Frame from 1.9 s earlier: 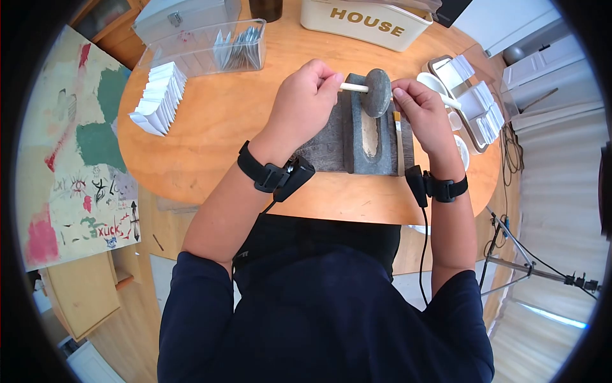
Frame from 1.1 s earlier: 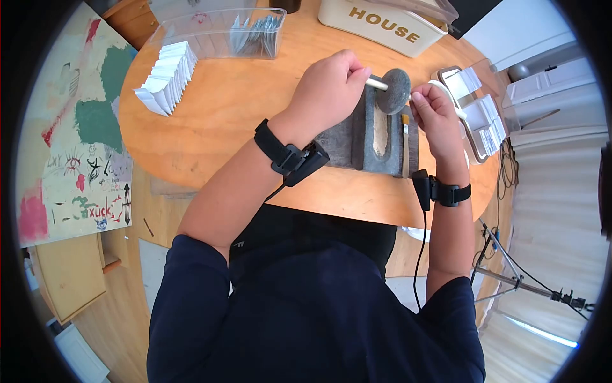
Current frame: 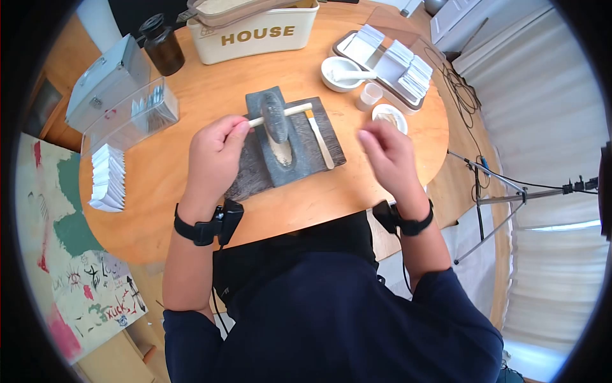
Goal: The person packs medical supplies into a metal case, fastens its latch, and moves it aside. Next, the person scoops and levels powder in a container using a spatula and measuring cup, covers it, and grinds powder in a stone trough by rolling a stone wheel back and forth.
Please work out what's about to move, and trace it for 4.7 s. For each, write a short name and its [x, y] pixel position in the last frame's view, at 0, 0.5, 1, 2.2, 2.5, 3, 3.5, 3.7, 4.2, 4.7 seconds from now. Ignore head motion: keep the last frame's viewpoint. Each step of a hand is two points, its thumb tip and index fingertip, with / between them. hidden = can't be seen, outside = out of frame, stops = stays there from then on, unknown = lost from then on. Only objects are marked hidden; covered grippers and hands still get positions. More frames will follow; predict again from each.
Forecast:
gray stone grinding wheel with wooden axle: [274, 117] [278, 114] [275, 112] [267, 94] [268, 94] [271, 97] [273, 105] [272, 110] [271, 116] [279, 125]
thin metal spatula: [386, 119] [392, 129] [401, 133] [305, 125] [298, 126] [294, 140] [333, 131] [397, 124] [400, 132] [400, 132]
left hand: [244, 125]/[248, 128] [247, 120]/[252, 126] [246, 119]/[251, 125] [234, 103]/[242, 111] [238, 102]/[245, 110] [240, 105]/[246, 113] [243, 112]/[249, 118] [245, 116]/[252, 121] [242, 123]/[247, 129] [251, 129]/[256, 137]
right hand: [364, 132]/[366, 130] [406, 142]/[406, 151] [413, 150]/[416, 157] [319, 125]/[322, 123] [322, 126]/[325, 126] [324, 138]/[330, 142] [367, 137]/[370, 136] [413, 135]/[412, 136] [413, 138]/[421, 137] [311, 114]/[310, 110]

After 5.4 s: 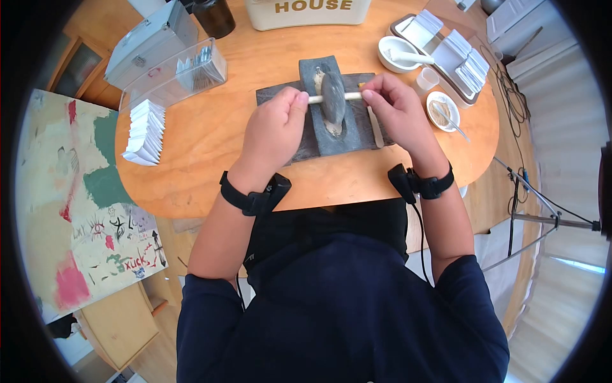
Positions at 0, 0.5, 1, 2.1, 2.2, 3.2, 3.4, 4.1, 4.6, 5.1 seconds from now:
gray stone grinding wheel with wooden axle: [333, 98] [335, 108] [335, 107] [311, 71] [310, 68] [309, 58] [308, 60] [312, 64] [313, 65] [316, 68]
left hand: [306, 99]/[302, 109] [302, 109]/[304, 113] [300, 107]/[302, 111] [278, 68]/[275, 83] [277, 66]/[272, 81] [276, 62]/[271, 66] [277, 62]/[272, 68] [278, 66]/[270, 74] [282, 68]/[273, 78] [285, 69]/[275, 77]
right hand: [363, 94]/[362, 95] [366, 101]/[365, 103] [367, 103]/[362, 104] [340, 62]/[339, 65] [339, 59]/[338, 63] [337, 56]/[341, 56] [337, 57]/[341, 57] [341, 57]/[344, 58] [341, 57]/[345, 59] [346, 61]/[347, 61]

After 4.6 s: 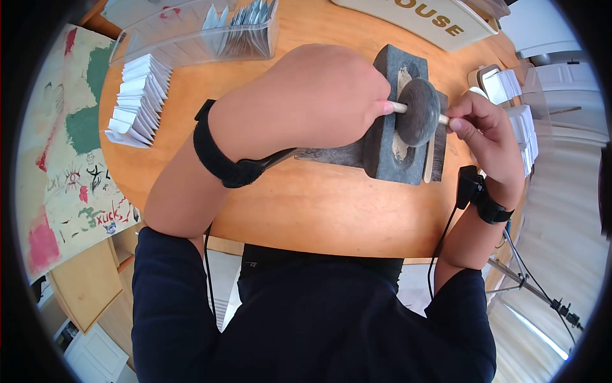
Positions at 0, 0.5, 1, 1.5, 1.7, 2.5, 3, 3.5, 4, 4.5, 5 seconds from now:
gray stone grinding wheel with wooden axle: [418, 112] [419, 117] [417, 131] [418, 118] [429, 97] [420, 90] [414, 104] [413, 98] [417, 96] [416, 100] [415, 107]
left hand: [382, 99]/[358, 100] [386, 102]/[362, 101] [389, 117]/[361, 111] [391, 116]/[364, 113] [401, 96]/[375, 93] [400, 80]/[370, 78] [395, 84]/[367, 88] [387, 82]/[359, 90] [382, 84]/[354, 92] [383, 86]/[352, 93] [384, 92]/[352, 96]
right hand: [450, 116]/[452, 121] [451, 123]/[452, 125] [452, 136]/[454, 137] [454, 129]/[454, 129] [469, 110]/[467, 108] [458, 104]/[455, 106] [457, 111]/[455, 117] [456, 112]/[450, 112] [454, 120]/[451, 122] [454, 116]/[455, 120] [450, 123]/[452, 123]

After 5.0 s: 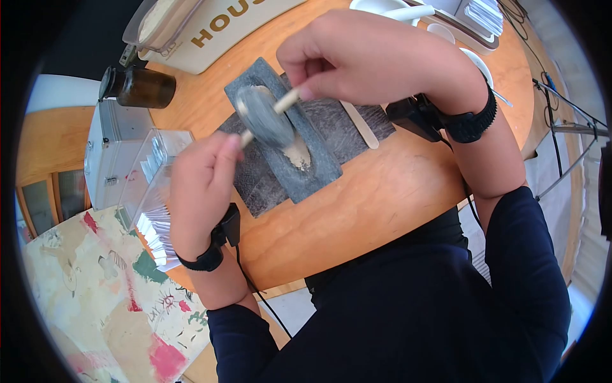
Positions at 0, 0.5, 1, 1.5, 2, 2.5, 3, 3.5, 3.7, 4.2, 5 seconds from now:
gray stone grinding wheel with wooden axle: [266, 119] [267, 124] [267, 124] [275, 131] [275, 134] [270, 124] [274, 122] [271, 122] [268, 119] [257, 117] [199, 119]
thin metal spatula: [497, 95] [497, 95] [497, 95] [497, 95] [497, 95] [497, 95] [497, 95] [484, 88] [484, 87] [494, 97] [260, 138]
left hand: [235, 138]/[230, 157] [231, 138]/[228, 158] [232, 140]/[231, 152] [241, 150]/[236, 160] [247, 161]/[240, 166] [245, 155]/[244, 161] [247, 142]/[251, 160] [239, 140]/[248, 159] [233, 136]/[244, 156] [222, 133]/[236, 152] [164, 133]/[195, 157]
right hand: [307, 92]/[314, 86] [312, 92]/[322, 86] [315, 90]/[321, 84] [318, 98]/[326, 91] [320, 107]/[329, 99] [322, 102]/[331, 94] [378, 121]/[389, 105] [507, 100]/[498, 113] [504, 95]/[496, 108] [515, 113]/[511, 121] [312, 127]/[308, 125]

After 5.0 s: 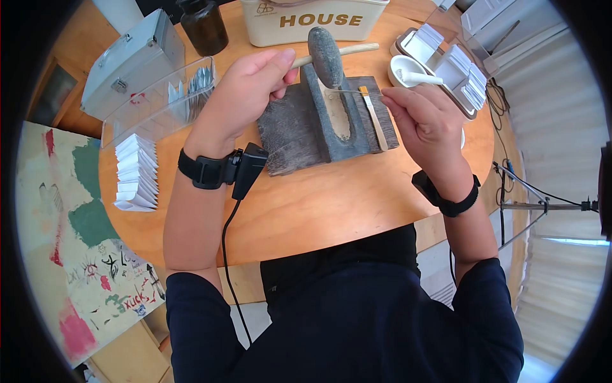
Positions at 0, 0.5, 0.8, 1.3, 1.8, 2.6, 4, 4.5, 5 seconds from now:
gray stone grinding wheel with wooden axle: [325, 57] [329, 63] [330, 63] [332, 67] [335, 71] [326, 70] [334, 92] [330, 93] [333, 103]
thin metal spatula: [356, 92] [355, 101] [359, 101] [362, 112] [367, 116] [449, 126] [461, 142] stops
right hand: [388, 101]/[391, 97] [380, 107]/[385, 105] [383, 107]/[388, 107] [387, 114]/[394, 114] [391, 122]/[399, 122] [466, 140]/[462, 140] [371, 92]/[368, 89] [369, 93]/[367, 92] [369, 102]/[365, 101]

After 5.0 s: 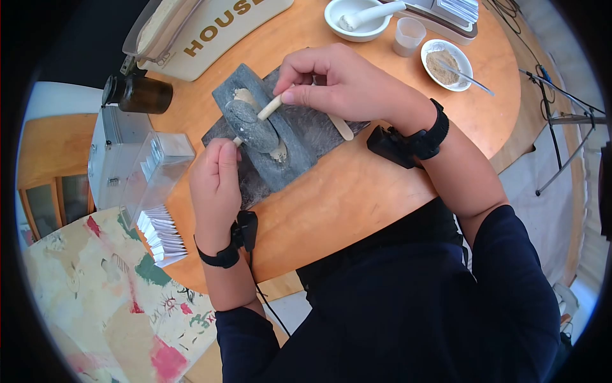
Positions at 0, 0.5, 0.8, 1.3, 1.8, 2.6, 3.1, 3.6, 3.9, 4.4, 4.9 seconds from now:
gray stone grinding wheel with wooden axle: [251, 125] [248, 123] [249, 125] [249, 119] [276, 139] [250, 112] [236, 102] [238, 104] [239, 107] [250, 122] [253, 129]
left hand: [229, 147]/[236, 160] [220, 140]/[232, 154] [221, 143]/[231, 163] [235, 154]/[234, 164] [259, 172]/[243, 184] [223, 135]/[218, 137] [215, 126]/[216, 128] [214, 126]/[219, 139] [215, 129]/[220, 142] [222, 140]/[226, 156] [233, 152]/[232, 164]
right hand: [287, 103]/[286, 101] [279, 110]/[281, 108] [278, 100]/[280, 101] [287, 101]/[288, 101] [305, 106]/[306, 103] [285, 94]/[283, 86] [268, 82]/[273, 84] [273, 83]/[282, 84] [272, 82]/[281, 85] [278, 94]/[291, 95] [288, 108]/[303, 107]

